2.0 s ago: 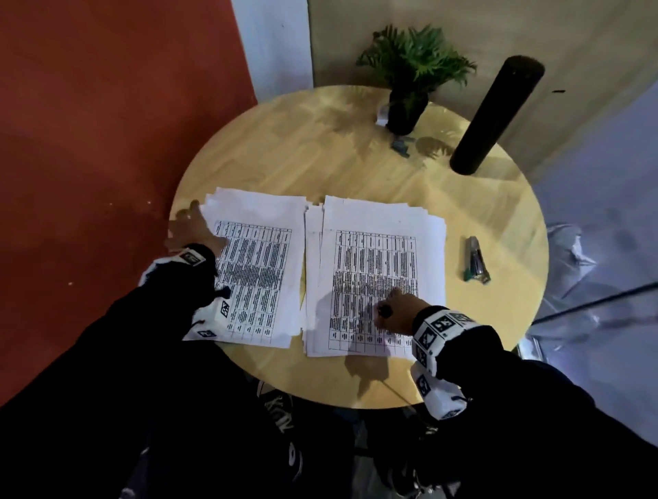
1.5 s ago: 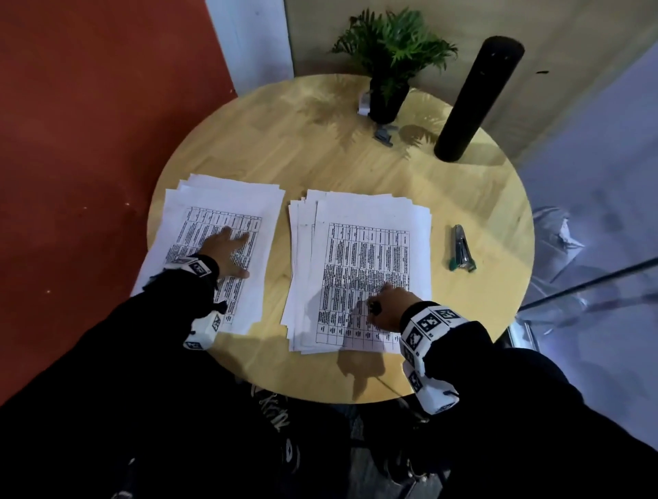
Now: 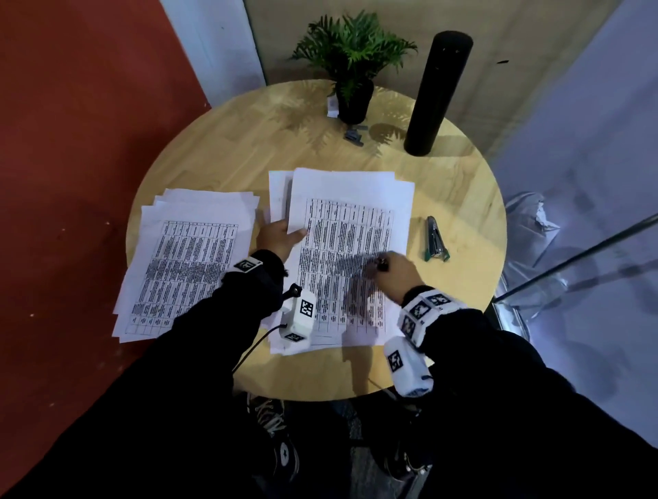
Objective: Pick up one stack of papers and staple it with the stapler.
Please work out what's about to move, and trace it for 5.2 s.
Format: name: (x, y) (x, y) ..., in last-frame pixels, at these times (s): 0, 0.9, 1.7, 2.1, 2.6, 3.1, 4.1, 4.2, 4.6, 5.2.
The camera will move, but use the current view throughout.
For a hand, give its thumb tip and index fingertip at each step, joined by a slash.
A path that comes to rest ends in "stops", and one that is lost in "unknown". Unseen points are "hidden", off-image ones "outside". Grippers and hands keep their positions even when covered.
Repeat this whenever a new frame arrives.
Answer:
black staple remover: (382, 264) (476, 174) (558, 45) (364, 70) (401, 83) (398, 90) (390, 91) (385, 101) (521, 41) (419, 93)
set of printed sheets: (340, 257) (352, 183) (323, 183) (297, 242) (347, 313) (338, 312) (347, 272) (347, 280) (326, 255) (299, 255)
left hand: (304, 231)/(300, 227) (284, 102)/(218, 20) (300, 90)/(276, 90) outside/(234, 96) outside/(307, 80) outside/(302, 77) (343, 35)/(345, 83) (340, 60)/(344, 102) (324, 46)/(318, 90) (349, 67)/(331, 107)
right hand: (369, 265)/(370, 275) (444, 147)/(465, 153) (452, 7)/(493, 45) (305, 130)/outside (338, 148)/outside (347, 135)/(355, 11) (335, 119)/(358, 45) (334, 129)/(352, 53) (396, 91)/(457, 2) (344, 112)/(364, 132)

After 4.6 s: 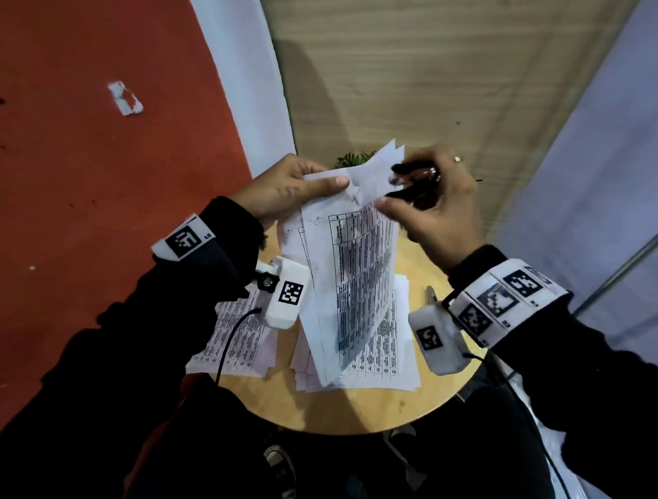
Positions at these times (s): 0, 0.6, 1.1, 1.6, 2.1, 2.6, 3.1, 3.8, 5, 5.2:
black staple remover: (415, 183) (389, 198) (379, 203) (385, 195) (372, 204) (371, 218) (365, 209) (368, 210) (363, 198) (401, 179)
set of printed sheets: (347, 262) (334, 265) (341, 241) (354, 242) (353, 237) (345, 237) (339, 251) (335, 255) (328, 266) (315, 263)
left hand: (349, 183)/(346, 196) (358, 189)/(351, 203) (361, 193)/(348, 208) (362, 200)/(361, 208) (368, 199)/(348, 214) (358, 199)/(363, 207) (359, 202)/(343, 211) (355, 210)/(345, 221) (342, 210)/(335, 194) (344, 210)/(332, 202)
right hand: (374, 197)/(395, 171) (357, 205)/(365, 212) (352, 193)/(353, 201) (361, 203)/(365, 209) (354, 203)/(358, 208) (354, 210)/(359, 205) (347, 204)/(354, 213) (348, 216)/(352, 226) (358, 196)/(356, 190) (375, 161)/(372, 167)

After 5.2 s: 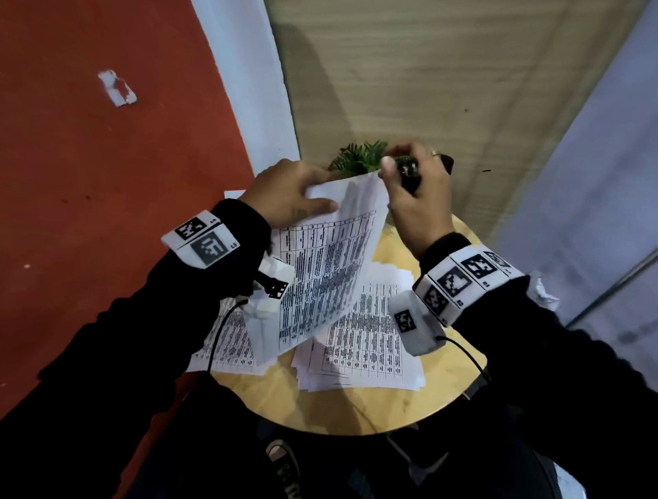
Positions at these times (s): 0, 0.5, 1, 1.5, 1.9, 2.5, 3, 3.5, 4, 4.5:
black staple remover: (407, 173) (373, 194) (367, 201) (363, 210) (350, 211) (322, 214) (336, 208) (326, 219) (337, 214) (334, 217)
set of printed sheets: (316, 262) (325, 272) (327, 278) (336, 281) (330, 279) (308, 273) (306, 259) (304, 263) (302, 264) (314, 265)
left hand: (346, 207)/(333, 197) (345, 183)/(324, 207) (345, 177)/(314, 202) (353, 185)/(327, 212) (337, 186)/(328, 213) (317, 191)/(307, 215) (305, 196)/(295, 222) (314, 197)/(310, 222) (316, 216)/(315, 222) (325, 204)/(314, 223)
right hand: (379, 154)/(376, 160) (351, 210)/(362, 174) (350, 216)/(359, 177) (354, 219)/(353, 191) (347, 216)/(342, 193) (317, 222)/(313, 199) (322, 220)/(329, 194) (321, 225)/(316, 205) (324, 228)/(328, 200) (322, 230)/(326, 203)

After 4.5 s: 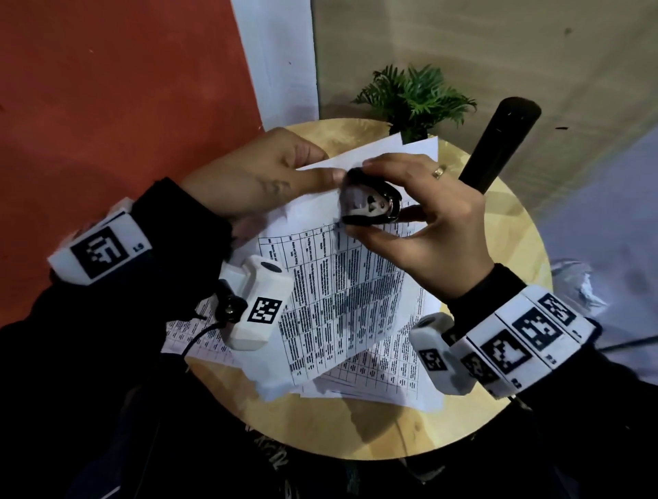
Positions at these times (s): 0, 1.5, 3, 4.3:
black staple remover: (371, 199) (370, 193) (417, 202) (405, 206)
left hand: (362, 176)/(335, 202) (366, 143)/(323, 181) (357, 185)/(317, 201) (364, 211)/(352, 209)
right hand: (349, 219)/(362, 171) (356, 194)/(358, 171) (367, 191)/(381, 203) (354, 211)/(365, 211)

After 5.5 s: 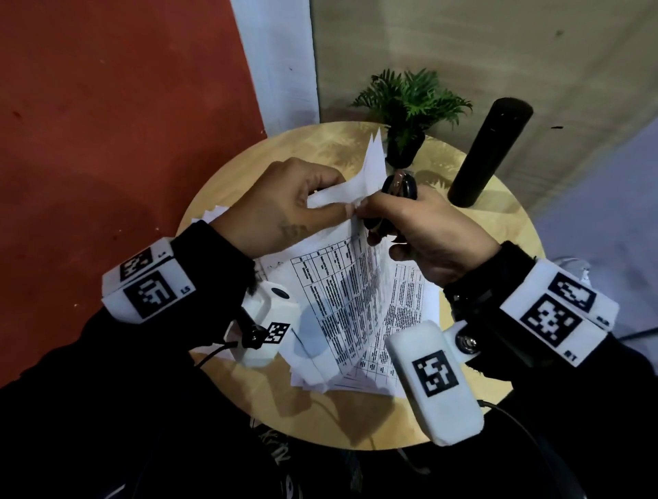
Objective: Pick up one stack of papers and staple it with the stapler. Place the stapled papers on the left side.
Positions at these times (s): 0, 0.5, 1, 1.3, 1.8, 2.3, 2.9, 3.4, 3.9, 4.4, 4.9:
black staple remover: (395, 198) (395, 193) (404, 177) (408, 181) (399, 188) (404, 203) (400, 192) (426, 186) (431, 208) (403, 184) (334, 238)
set of printed sheets: (337, 274) (332, 252) (346, 264) (348, 243) (353, 254) (337, 241) (355, 240) (360, 227) (338, 231) (307, 214) (236, 253)
left hand: (366, 204)/(348, 211) (359, 205)/(340, 209) (368, 187)/(333, 198) (369, 183)/(361, 204) (367, 181)/(357, 192) (364, 193)/(355, 187) (367, 190)/(341, 205) (355, 199)/(341, 212) (338, 179)/(312, 182) (281, 162)/(268, 116) (181, 245)/(183, 237)
right hand: (356, 206)/(364, 212) (358, 203)/(365, 208) (360, 196)/(375, 208) (361, 194)/(371, 203) (360, 188)/(370, 205) (367, 205)/(372, 207) (351, 190)/(356, 204) (377, 188)/(387, 191) (398, 204)/(398, 194) (360, 189)/(388, 182) (319, 215)/(322, 226)

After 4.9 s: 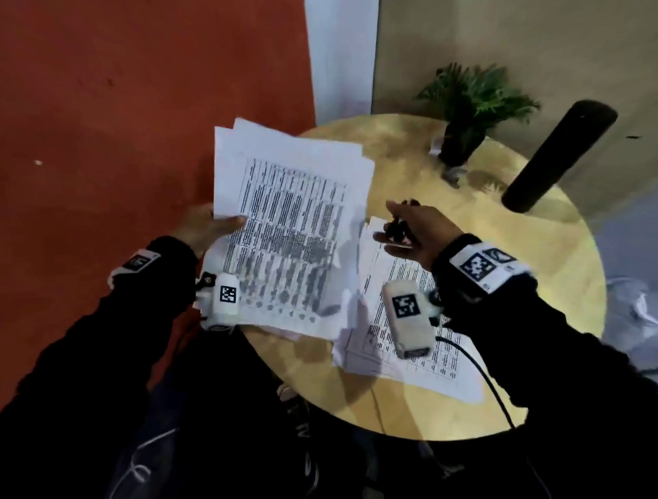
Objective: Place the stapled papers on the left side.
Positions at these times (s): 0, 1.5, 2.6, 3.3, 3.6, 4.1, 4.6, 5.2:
black staple remover: (399, 226) (455, 332) (439, 346) (579, 199) outside outside (633, 190) outside
set of printed sheets: (290, 233) (274, 278) stops
set of printed sheets: (396, 324) (396, 324) (407, 301) (465, 194) (498, 209) (558, 233) (479, 398) (505, 409)
left hand: (244, 219)/(246, 212) (465, 307)/(439, 291) (376, 265)/(371, 271) (376, 184)/(374, 179) (418, 119)/(379, 32) (490, 155)/(514, 135) (625, 89)/(525, 179) outside/(487, 163)
right hand: (386, 202)/(389, 214) (426, 354)/(432, 305) (422, 357)/(426, 330) (603, 207)/(556, 179) outside/(609, 182) outside (559, 224)/(608, 123) (598, 227)/(639, 126)

